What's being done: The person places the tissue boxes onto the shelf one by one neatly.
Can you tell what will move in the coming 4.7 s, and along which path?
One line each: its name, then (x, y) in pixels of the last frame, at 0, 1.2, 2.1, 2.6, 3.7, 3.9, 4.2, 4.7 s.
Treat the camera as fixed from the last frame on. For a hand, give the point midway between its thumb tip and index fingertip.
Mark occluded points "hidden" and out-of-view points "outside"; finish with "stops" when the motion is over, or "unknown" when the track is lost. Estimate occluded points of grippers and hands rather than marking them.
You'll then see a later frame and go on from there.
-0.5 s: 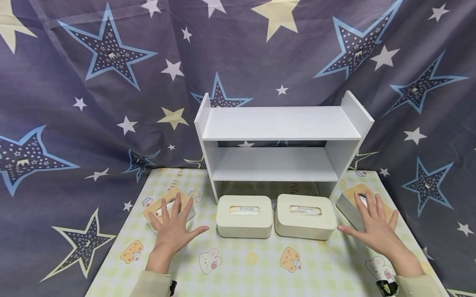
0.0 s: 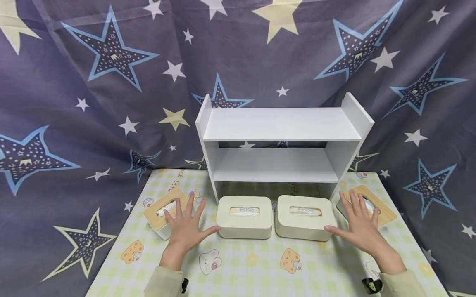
left hand: (207, 211) (222, 213) (219, 216) (219, 217) (213, 219) (213, 220) (212, 219) (212, 215)
right hand: (326, 207) (279, 211) (264, 217) (263, 216) (259, 219) (259, 220) (259, 219) (262, 216)

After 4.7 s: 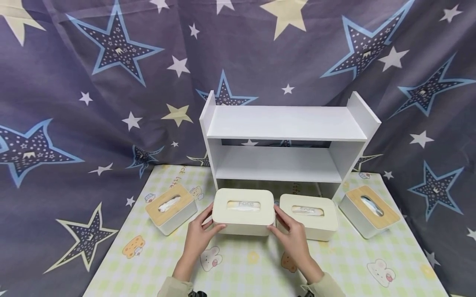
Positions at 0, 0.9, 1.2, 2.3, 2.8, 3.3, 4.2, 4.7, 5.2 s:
cream tissue box: (244, 211) (250, 190) (253, 172) (252, 157) stops
left hand: (214, 212) (217, 194) (219, 177) (221, 157) (221, 156) (220, 156) (223, 176) (228, 185) (243, 195)
right hand: (264, 214) (276, 197) (278, 177) (274, 156) (272, 154) (272, 157) (273, 180) (288, 191) (303, 197)

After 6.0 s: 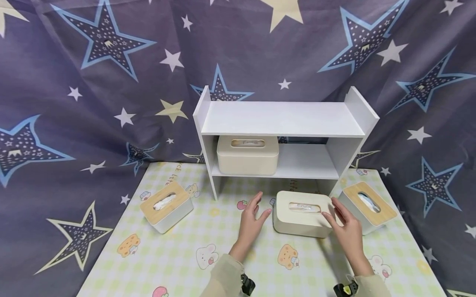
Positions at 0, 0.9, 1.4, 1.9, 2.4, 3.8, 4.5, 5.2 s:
cream tissue box: (303, 214) (304, 214) (304, 213) (305, 213) (305, 213) (318, 181) (315, 170) (315, 162)
left hand: (260, 200) (271, 208) (272, 210) (273, 212) (273, 211) (279, 184) (280, 176) (282, 177)
right hand: (321, 205) (326, 217) (325, 219) (325, 220) (325, 220) (343, 193) (340, 178) (335, 177)

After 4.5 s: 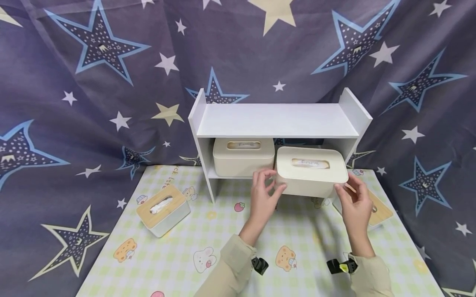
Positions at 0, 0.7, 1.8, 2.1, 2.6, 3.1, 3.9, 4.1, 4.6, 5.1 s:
cream tissue box: (311, 171) (311, 163) (308, 156) stops
left hand: (275, 177) (278, 179) (281, 177) (280, 181) (276, 190) (254, 200) (190, 203) (167, 203) (134, 213) (136, 217)
right hand: (335, 178) (330, 177) (312, 178) (307, 183) (290, 196) (270, 203) (238, 204) (233, 205) (230, 208) (223, 210)

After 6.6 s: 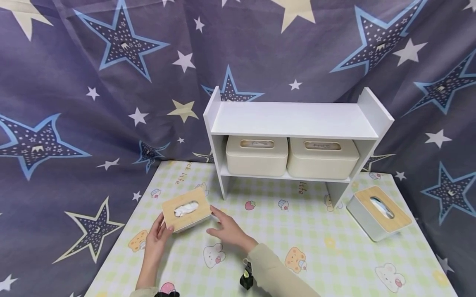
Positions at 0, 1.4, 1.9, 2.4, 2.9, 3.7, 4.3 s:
white tissue box with wooden lid: (187, 210) (217, 202) (223, 181) (231, 152) (239, 118) (243, 107) (242, 105)
left hand: (163, 216) (190, 211) (192, 193) (195, 165) (205, 135) (213, 115) (217, 115)
right hand: (203, 216) (237, 205) (247, 191) (258, 162) (264, 129) (263, 114) (260, 118)

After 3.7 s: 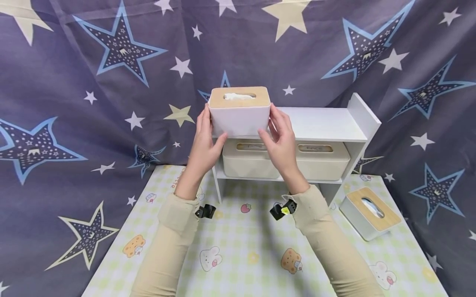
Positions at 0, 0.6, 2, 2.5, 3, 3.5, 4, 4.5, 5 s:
white tissue box with wooden lid: (370, 214) (370, 214) (370, 214) (370, 214) (370, 214) (370, 214) (370, 214) (368, 213) (356, 226)
left hand: (211, 118) (215, 118) (244, 172) (253, 189) (264, 201) (266, 206) (269, 209) (277, 214) (294, 222)
right hand: (259, 117) (256, 121) (257, 173) (270, 188) (298, 200) (345, 209) (380, 220) (378, 222) (370, 233)

